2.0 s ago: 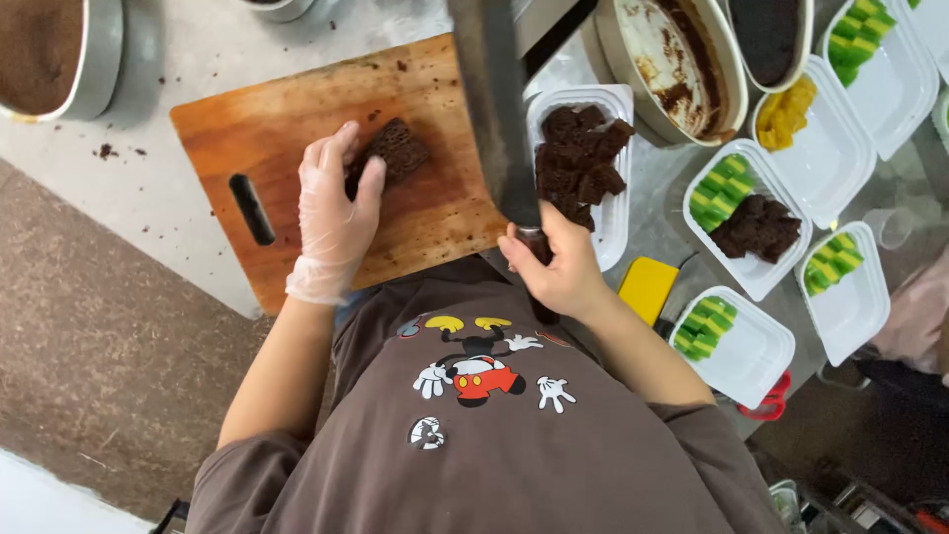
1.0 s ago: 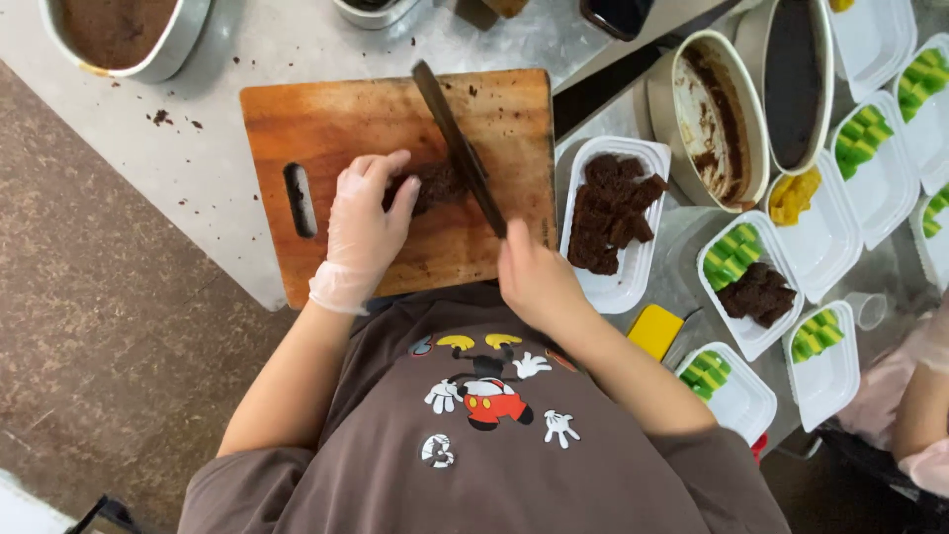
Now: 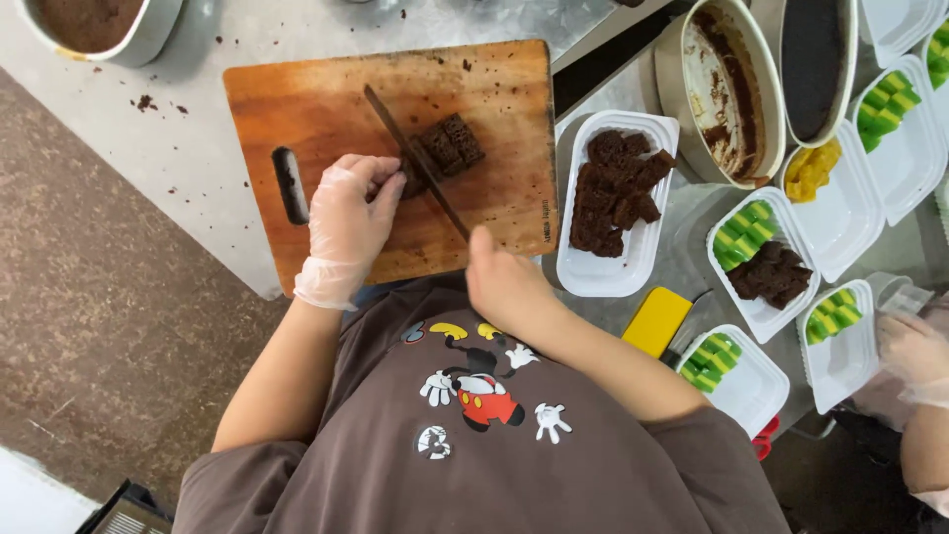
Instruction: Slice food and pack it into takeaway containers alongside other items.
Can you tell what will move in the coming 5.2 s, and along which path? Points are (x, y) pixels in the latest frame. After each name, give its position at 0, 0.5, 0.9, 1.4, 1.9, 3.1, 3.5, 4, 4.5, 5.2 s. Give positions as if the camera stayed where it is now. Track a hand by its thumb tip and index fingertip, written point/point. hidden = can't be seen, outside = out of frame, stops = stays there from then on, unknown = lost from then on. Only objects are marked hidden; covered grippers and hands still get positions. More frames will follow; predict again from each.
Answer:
large dark cleaver with wooden handle: (423, 168) (435, 172) (433, 175) (613, 185) (805, 387) (804, 330) (476, 208) (374, 181) (390, 108) (390, 108)
small dark brown cake chunk: (437, 153) (439, 157) (359, 194) (395, 135) (859, 201) hidden (762, 185) stops
oval metal cake tin: (98, 21) (98, 21) (98, 21) (98, 21) (98, 21) (98, 21) (152, 42) (72, 96) (147, 134) (310, 216)
oval brown cake: (89, 19) (89, 19) (89, 19) (89, 19) (89, 19) (89, 19) (139, 46) (59, 92) (140, 131) (315, 217)
white plastic tray of brown cake pieces: (617, 202) (617, 202) (617, 202) (617, 202) (617, 202) (617, 202) (617, 202) (617, 202) (578, 204) (584, 252)
left hand: (402, 179)/(395, 164) (407, 175)/(396, 149) (401, 194)/(387, 177) (444, 140)/(438, 140) outside/(933, 205) (539, 75)/(537, 19) (73, 62)/(73, 72) (26, 141)/(36, 163) unknown
right hand: (475, 263)/(484, 246) (499, 262)/(509, 258) (531, 292)/(543, 285) (688, 348)/(691, 348) (789, 450)/(772, 452) (726, 394)/(726, 395) (489, 286)/(503, 252) (455, 232)/(467, 196) (523, 174)/(542, 134) (527, 233)/(531, 202)

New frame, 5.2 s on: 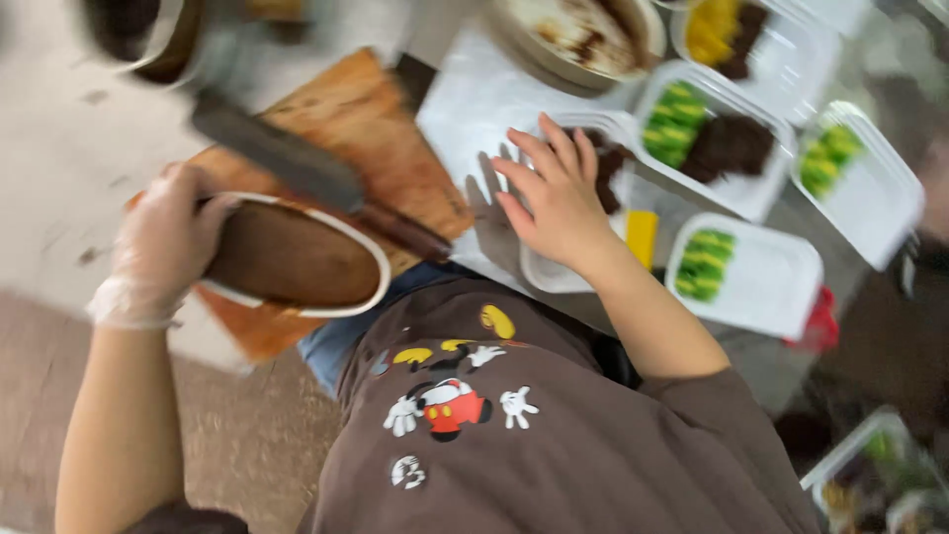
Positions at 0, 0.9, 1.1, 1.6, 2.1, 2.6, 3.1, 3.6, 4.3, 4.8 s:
oval metal cake tin: (285, 255) (332, 187) (298, 197) (253, 217) (214, 227) (213, 230) (227, 220) (241, 216) stops
oval brown cake: (288, 257) (335, 190) (301, 200) (253, 217) (213, 227) (212, 230) (227, 220) (241, 216) stops
small black-handled knife: hidden (664, 284) (712, 277) (553, 187) (308, 189) (299, 208) (385, 211) (467, 221) (434, 268) (411, 255)
left hand: (235, 199)/(211, 193) (280, 126)/(253, 105) (323, 192)/(312, 154) (343, 244)/(309, 174) (331, 258)/(292, 182) (329, 259)/(292, 192) (329, 253)/(294, 186) (344, 240)/(309, 188) (336, 235)/(307, 198) (329, 233)/(304, 197)
right hand: (512, 199)/(506, 166) (642, 328)/(676, 304) (717, 328)/(740, 307) (582, 216)/(635, 197) (285, 208)/(256, 196) (269, 227)/(212, 203) (345, 219)/(326, 203) (450, 226)/(474, 204) (428, 292)/(447, 269) (399, 264)/(408, 261)

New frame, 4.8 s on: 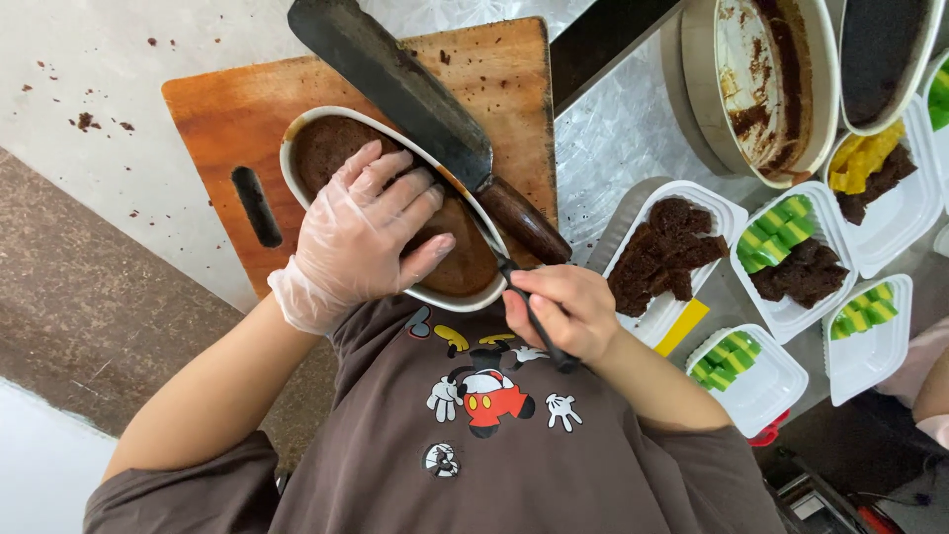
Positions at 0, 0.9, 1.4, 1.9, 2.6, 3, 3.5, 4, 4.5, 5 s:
oval metal cake tin: (394, 208) (387, 202) (363, 230) (443, 200) (437, 197) (440, 200) (439, 197) (403, 199) (406, 200) (397, 200)
oval brown cake: (394, 208) (387, 202) (366, 227) (443, 200) (437, 197) (440, 200) (439, 197) (403, 199) (406, 200) (397, 200)
small black-handled knife: (516, 282) (587, 290) (649, 207) (567, 179) (480, 178) (525, 203) (573, 265) (638, 259) (562, 261) (560, 224)
left hand: (446, 239)/(433, 196) (433, 222)/(430, 181) (325, 185)/(287, 181) (413, 267)/(410, 277) (476, 251)/(483, 192) (473, 252)/(480, 194) (471, 245)/(485, 188) (462, 234)/(436, 165) (493, 272)/(493, 191) (487, 268)/(488, 189)
right hand: (507, 290)/(534, 299) (574, 297)/(609, 289) (645, 260)/(715, 244) (579, 232)/(617, 211) (487, 198)/(480, 190) (508, 208)/(518, 194) (555, 263)/(568, 256) (628, 274)/(640, 270) (566, 291)/(567, 281) (541, 223)/(561, 213)

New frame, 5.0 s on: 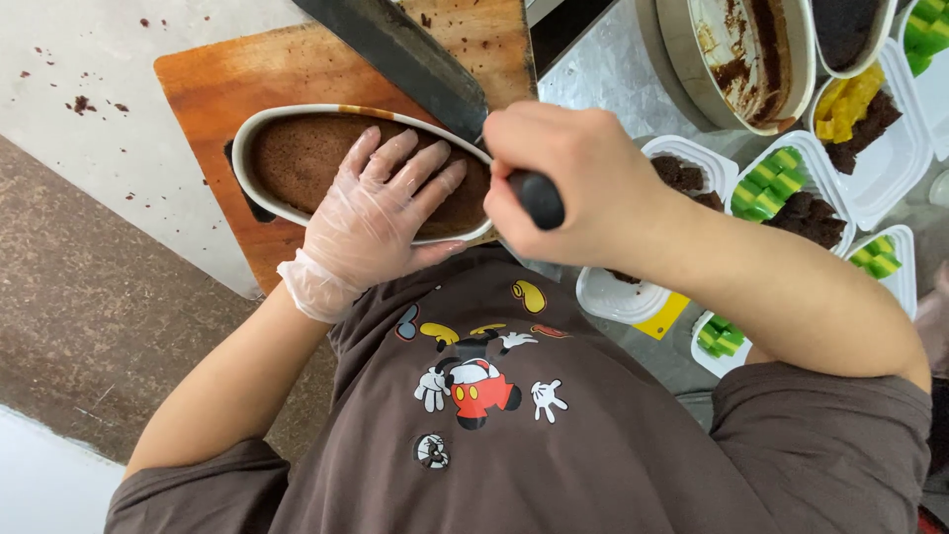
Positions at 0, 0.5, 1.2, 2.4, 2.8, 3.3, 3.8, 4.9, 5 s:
small black-handled knife: (519, 184) (555, 145) (282, 258) (323, 175) (419, 119) (441, 133) (509, 154) (489, 139) (492, 133)
left hand: (462, 245)/(459, 163) (458, 247)/(446, 155) (459, 239)/(420, 149) (448, 226)/(396, 137) (445, 214)/(389, 138) (408, 222)/(372, 147) (436, 204)/(384, 132) (460, 224)/(425, 165) (458, 222)/(426, 164)
right hand: (501, 184)/(518, 171) (560, 125)/(574, 123) (425, 192)/(456, 167) (485, 196)/(521, 174) (482, 153)/(507, 141) (491, 152)/(509, 146) (591, 204)/(612, 179) (535, 173)/(545, 167) (540, 172)/(550, 165)

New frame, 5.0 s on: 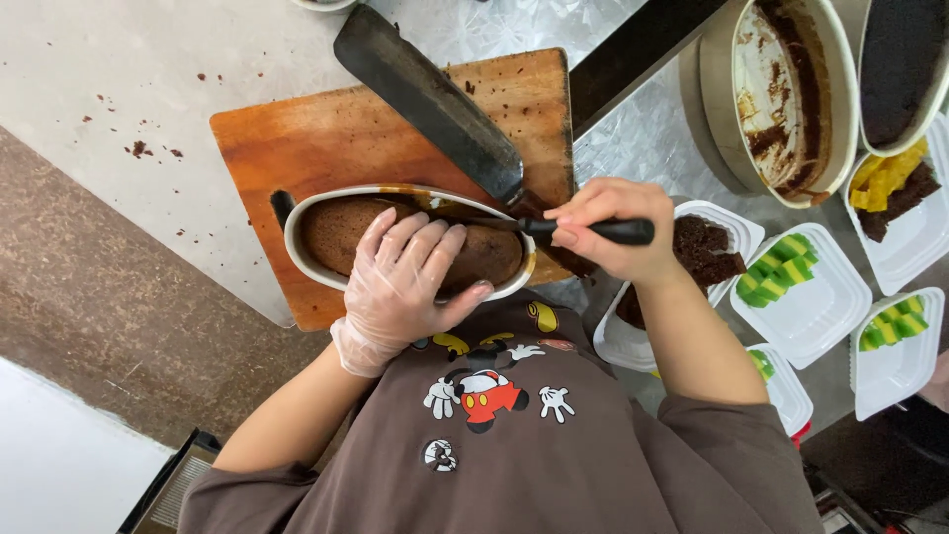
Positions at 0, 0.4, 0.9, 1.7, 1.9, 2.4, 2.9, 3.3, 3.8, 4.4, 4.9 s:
oval metal cake tin: (409, 243) (405, 237) (418, 238) (472, 306) (457, 314) (449, 341) (442, 351) (449, 350) (454, 319) outside hidden
oval brown cake: (409, 246) (405, 237) (414, 238) (437, 326) hidden hidden hidden hidden (403, 351) (373, 208) (392, 212)
small black-handled knife: (531, 225) (548, 149) (480, 166) stops
left hand: (485, 279)/(457, 227) (505, 237)/(458, 202) (515, 234)/(478, 217) (434, 299)/(482, 246) (416, 310)/(478, 273) (427, 382)/(470, 316) (445, 404)/(468, 353) (449, 404)/(475, 364) (401, 378)/(421, 342) (261, 210)/(294, 173) (341, 249)/(336, 214)
right hand: (564, 234)/(574, 229) (559, 192)/(578, 170) (551, 250)/(526, 191) (466, 365)/(458, 298) (457, 387)/(432, 314) (457, 422)/(410, 363) (459, 421)/(406, 366) (470, 418)/(412, 367) (484, 387)/(414, 310) (843, 80)/outside unknown

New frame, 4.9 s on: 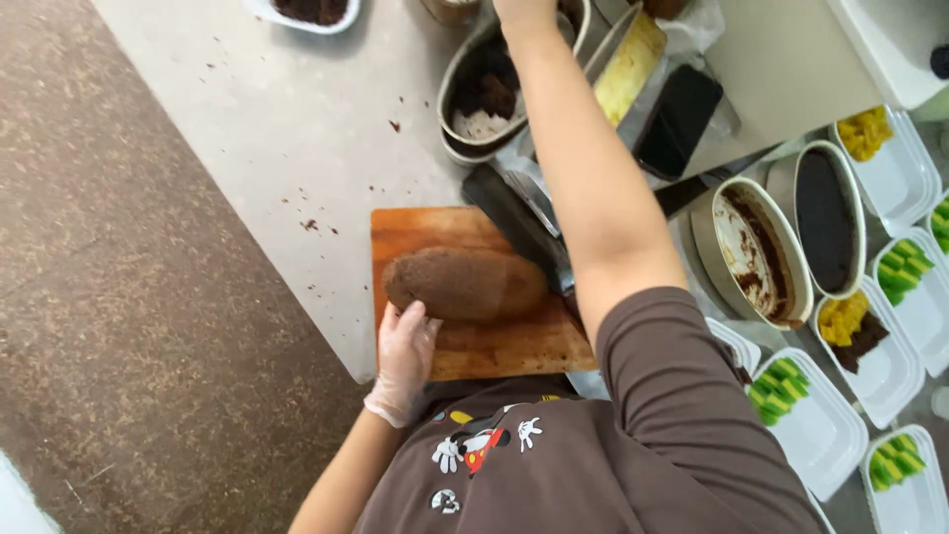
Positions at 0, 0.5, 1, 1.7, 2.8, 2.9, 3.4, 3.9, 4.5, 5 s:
large dark cleaver with wooden handle: (519, 225) (519, 225) (530, 215) (614, 232) (513, 235) (504, 220) (513, 239) (509, 245) (533, 292) (561, 266)
oval brown cake: (464, 283) (475, 284) (461, 253) (507, 227) (510, 234) (509, 234) (508, 229) (509, 230) (472, 248) (473, 255)
left hand: (418, 306)/(415, 279) (428, 304)/(427, 283) (428, 257)/(431, 244) (474, 255)/(476, 241) (508, 284)/(492, 206) (507, 282)/(492, 206) (506, 280)/(489, 206) (504, 282)/(485, 206) (485, 285)/(467, 212) (453, 277)/(507, 248)

